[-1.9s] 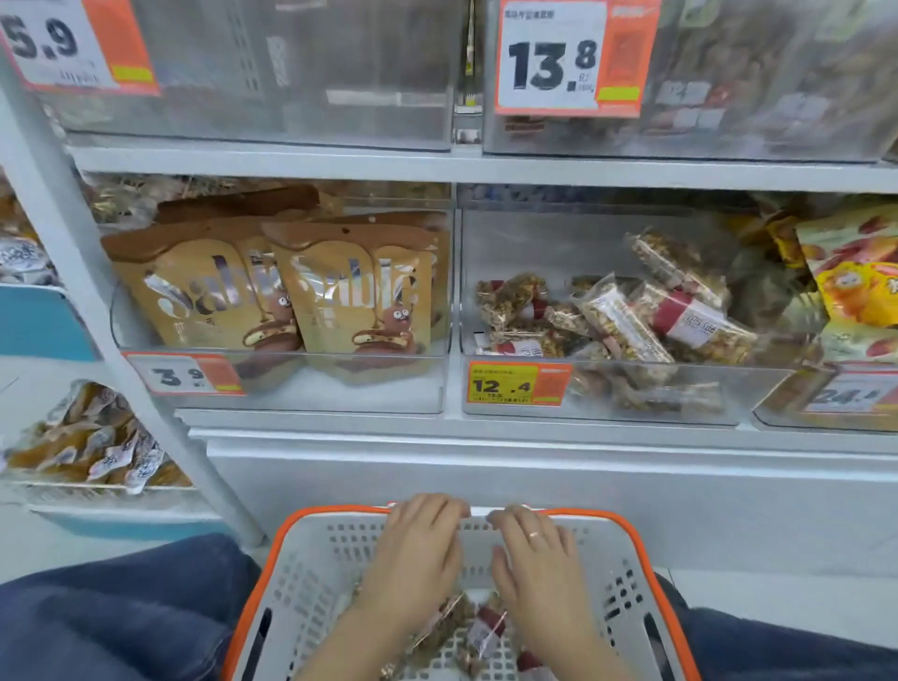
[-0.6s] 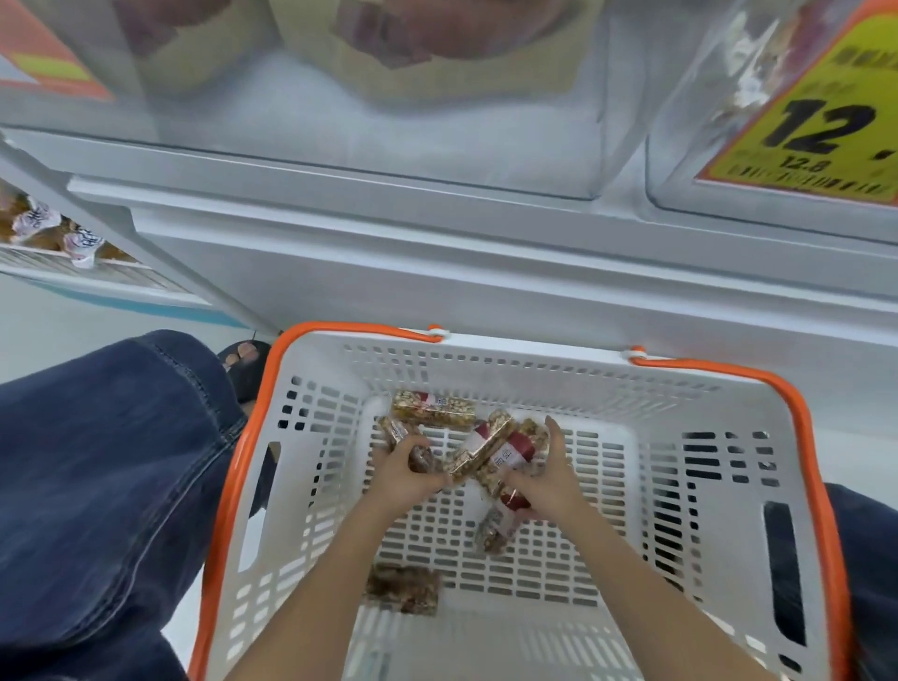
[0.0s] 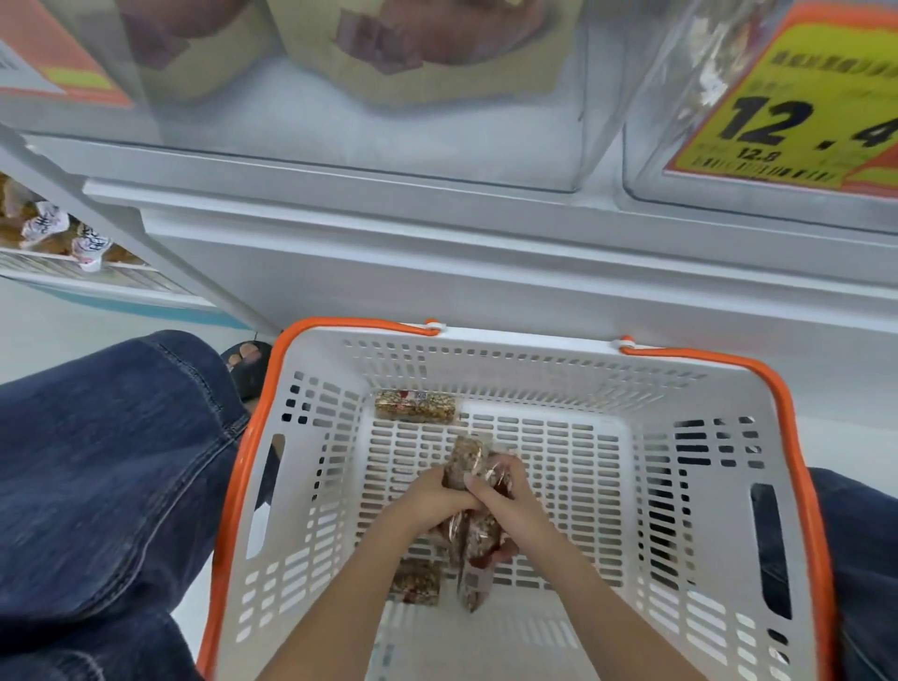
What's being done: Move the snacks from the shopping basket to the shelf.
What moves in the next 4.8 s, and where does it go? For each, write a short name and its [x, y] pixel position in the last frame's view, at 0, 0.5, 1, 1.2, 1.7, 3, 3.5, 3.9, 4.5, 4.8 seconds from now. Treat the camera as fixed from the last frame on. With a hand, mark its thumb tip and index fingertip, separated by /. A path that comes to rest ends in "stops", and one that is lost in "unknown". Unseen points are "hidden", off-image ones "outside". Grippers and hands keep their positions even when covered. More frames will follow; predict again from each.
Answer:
bunch of wrapped nut bars: [462, 477] [475, 481] [715, 367] hidden outside outside stops
nut bar with red and white label: [478, 555] [532, 574] outside hidden outside hidden hidden hidden hidden hidden
wrapped nut bar: [415, 406] [415, 406] [415, 406] [415, 406] [415, 406] [415, 406] [415, 406] [406, 446] [479, 449] [627, 501]
wrapped nut bar: [411, 581] [411, 581] [411, 581] [411, 581] [411, 581] [411, 581] [398, 578] [375, 481] [449, 446] [566, 474]
left hand: [487, 503]/[483, 480] [527, 475]/[507, 452] [866, 387]/[746, 308] unknown
right hand: [465, 479]/[481, 465] [500, 457]/[508, 422] [881, 387]/outside unknown

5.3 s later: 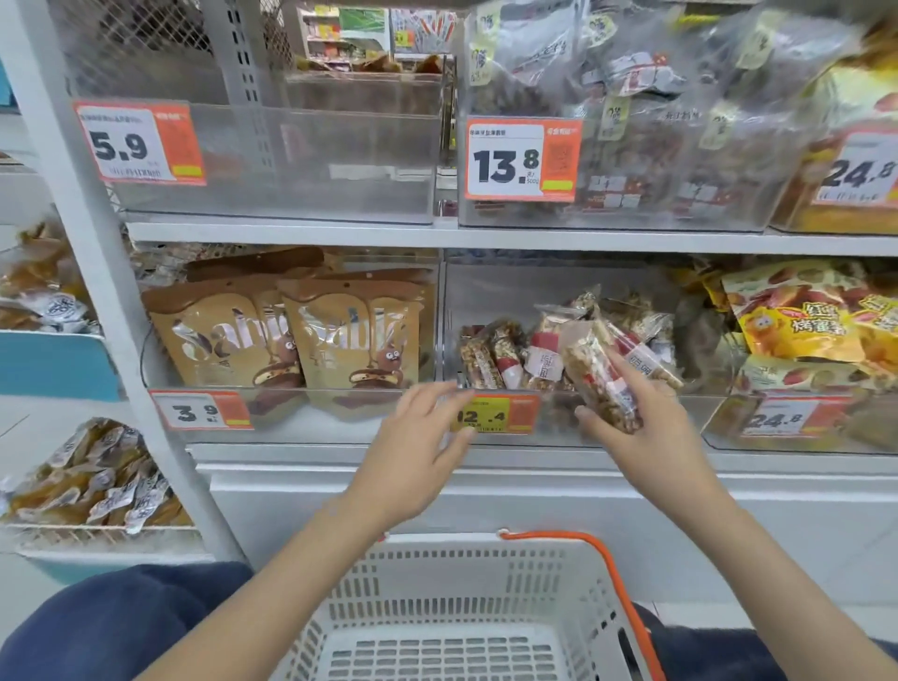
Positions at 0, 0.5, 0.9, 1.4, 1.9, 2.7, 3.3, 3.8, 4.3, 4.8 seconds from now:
nut bar with red and white label: [546, 351] [546, 351] [546, 351] [546, 351] [546, 351] [520, 372] [513, 368] [533, 326] [569, 321] [591, 304]
wrapped nut bar: [606, 376] [616, 308] [590, 302] [583, 308] hidden hidden hidden hidden hidden hidden
wrapped nut bar: [592, 382] [587, 330] [573, 330] hidden hidden hidden hidden hidden hidden hidden
left hand: [477, 422]/[474, 387] [454, 402]/[482, 386] [460, 395]/[485, 386] [467, 385]/[480, 385] [475, 361]/[486, 362] [503, 397]/[514, 359] [482, 365]/[499, 340] [471, 318]/[507, 288] [517, 331]/[555, 263] [535, 370]/[504, 353]
right hand: [571, 401]/[600, 336] [601, 331]/[601, 311] [585, 329]/[569, 305] [570, 349]/[568, 320] [502, 364]/[508, 303] [598, 349]/[620, 284] [585, 364]/[585, 313] [518, 363]/[524, 308] [557, 353]/[564, 286] [582, 323]/[612, 261]

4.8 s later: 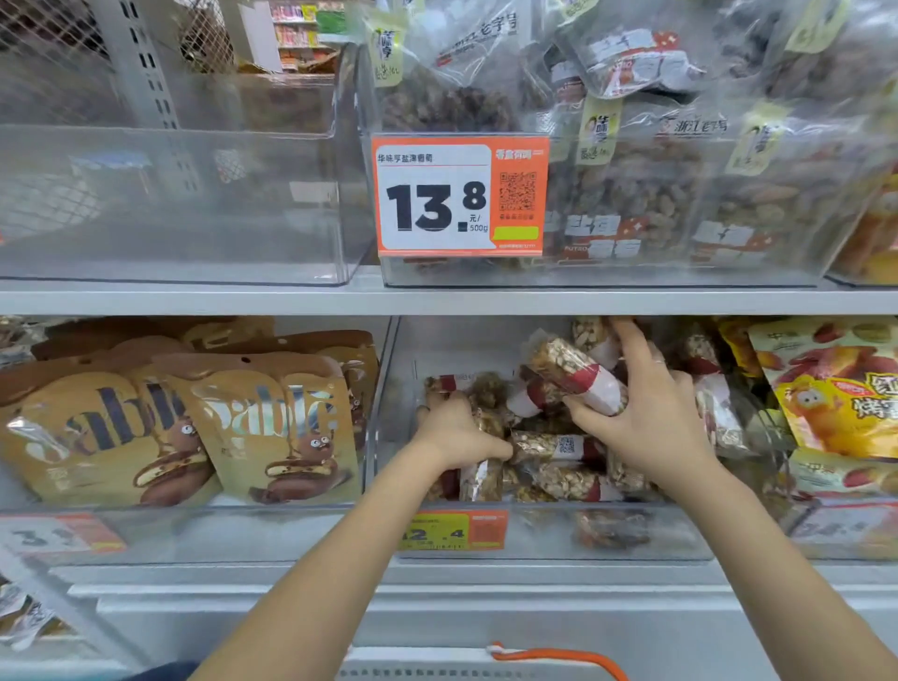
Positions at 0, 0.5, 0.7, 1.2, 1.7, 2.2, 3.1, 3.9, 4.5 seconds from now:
nut bar with red and white label: [578, 374] [572, 353] [568, 354] [560, 375] [578, 373] [586, 374] stops
nut bar with red and white label: hidden hidden [494, 375] [494, 375] [533, 385] [548, 389] [575, 390] [576, 388] [562, 392]
wrapped nut bar: [481, 452] [521, 423] [532, 437] [566, 475] [513, 456] [500, 415] hidden [491, 405] [484, 406]
left hand: [511, 448]/[473, 420] [546, 452]/[528, 380] [596, 473]/[550, 364] [574, 460]/[556, 390] [524, 408]/[519, 419] [472, 421]/[481, 410] [446, 451]/[478, 419] [491, 420]/[497, 372] [479, 417]/[510, 381]
right hand: [567, 396]/[605, 315] [551, 373]/[585, 333] [551, 378]/[566, 321] [533, 407]/[563, 339] [542, 402]/[573, 348] [557, 405]/[579, 341] [566, 403]/[589, 335] [562, 402]/[587, 332] [561, 404]/[581, 340]

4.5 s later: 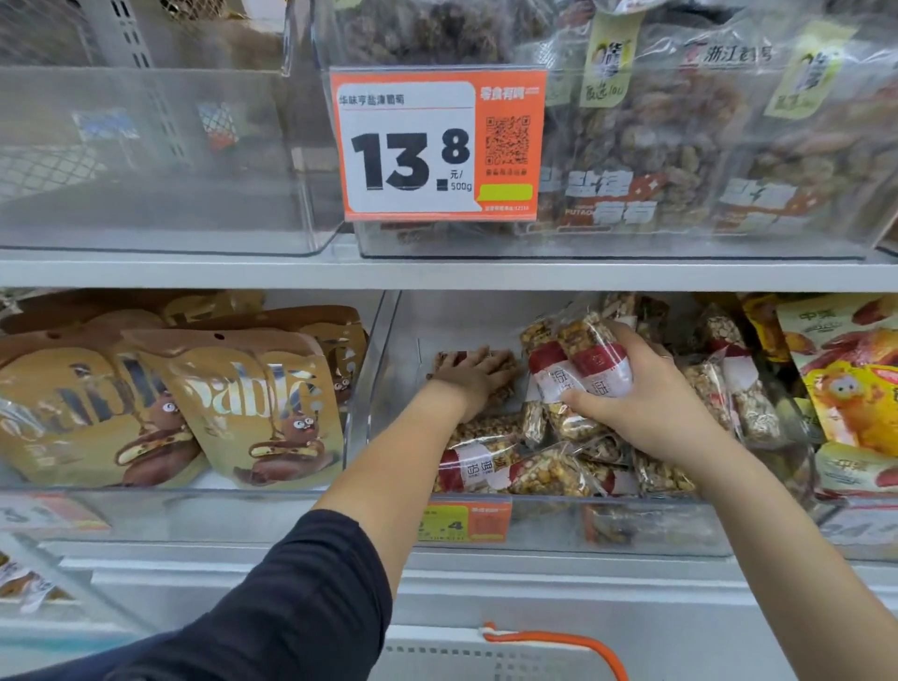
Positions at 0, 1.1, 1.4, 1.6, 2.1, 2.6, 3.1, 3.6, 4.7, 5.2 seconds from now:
nut bar with red and white label: [557, 378] [560, 406] [562, 403] [563, 408] [567, 408] [566, 411] [565, 411] [567, 408] [570, 411] [576, 412]
wrapped nut bar: [484, 386] [474, 409] [475, 411] [474, 414] [472, 421] [480, 430] [482, 402] [469, 419] [458, 433] [477, 414]
left hand: [479, 397]/[513, 361] [443, 412]/[447, 401] [459, 415]/[462, 385] [466, 414]/[487, 354] [453, 430]/[463, 395] [455, 434]/[488, 399] [451, 433]/[463, 382] [486, 404]/[487, 397] [479, 442]/[497, 384] [453, 449]/[487, 382]
right hand: [561, 387]/[587, 318] [561, 394]/[591, 317] [561, 396]/[593, 317] [562, 396]/[590, 320] [566, 398]/[596, 322] stops

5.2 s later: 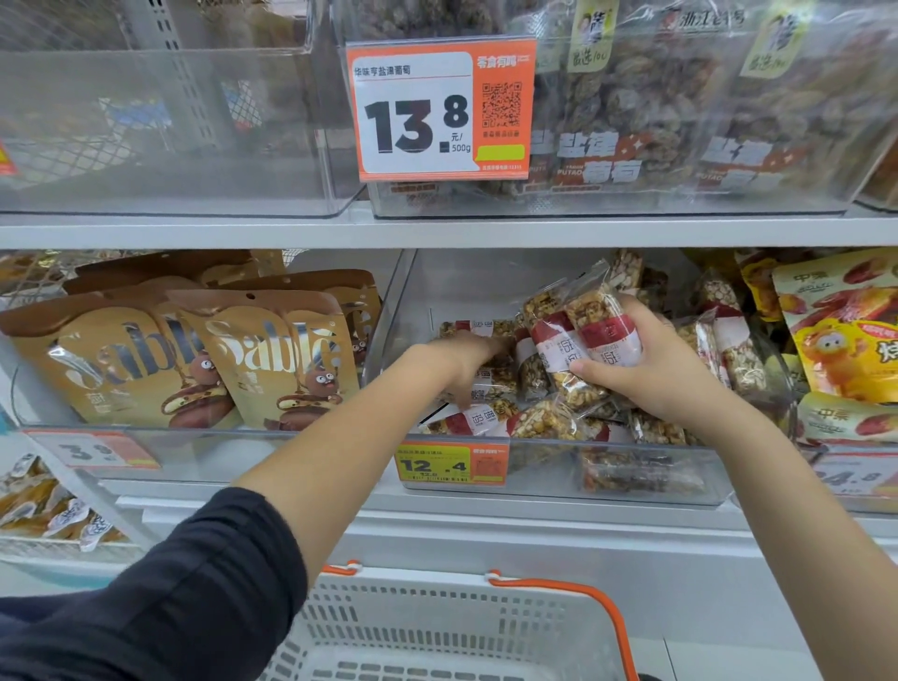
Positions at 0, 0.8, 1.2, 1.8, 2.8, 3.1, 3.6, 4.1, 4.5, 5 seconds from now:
nut bar with red and white label: [557, 423] [557, 423] [557, 423] [557, 423] [557, 423] [557, 423] [544, 407] [505, 387] [483, 397] [482, 408]
nut bar with red and white label: [470, 420] [470, 420] [470, 420] [481, 417] [469, 395] [471, 401] hidden hidden hidden hidden
wrapped nut bar: [484, 376] hidden hidden [470, 363] stops
left hand: [462, 408]/[495, 349] [513, 350]/[515, 326] [507, 386]/[502, 329] [475, 431]/[482, 400] [460, 403]/[478, 367] [466, 399]/[483, 376] [514, 431]/[519, 416] [519, 354]/[479, 318] [448, 388]/[466, 389] [463, 419]/[458, 409]

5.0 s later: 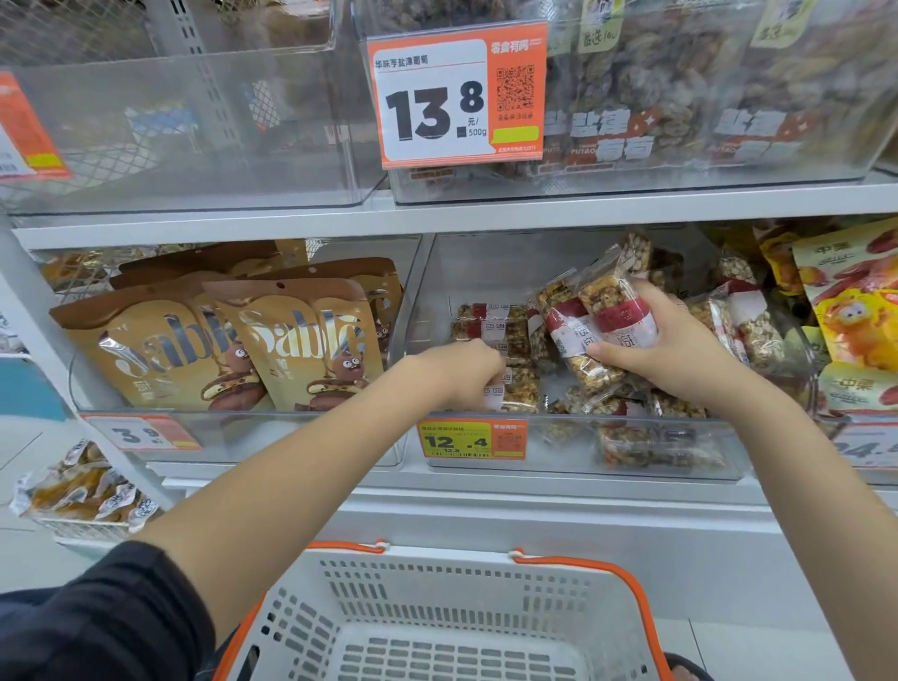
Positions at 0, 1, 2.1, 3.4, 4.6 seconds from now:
nut bar with red and white label: [619, 310] [619, 311] [619, 311] [621, 317] [661, 328]
nut bar with red and white label: [575, 336] [577, 336] [578, 341] [578, 338] [541, 343]
left hand: [484, 401]/[479, 392] [551, 437]/[561, 393] [475, 384]/[492, 383] [610, 360]/[591, 356] [575, 347]/[550, 346]
right hand: [583, 344]/[608, 272] [585, 344]/[604, 277] [588, 346]/[605, 279] [592, 348]/[599, 288] [625, 348]/[641, 271]

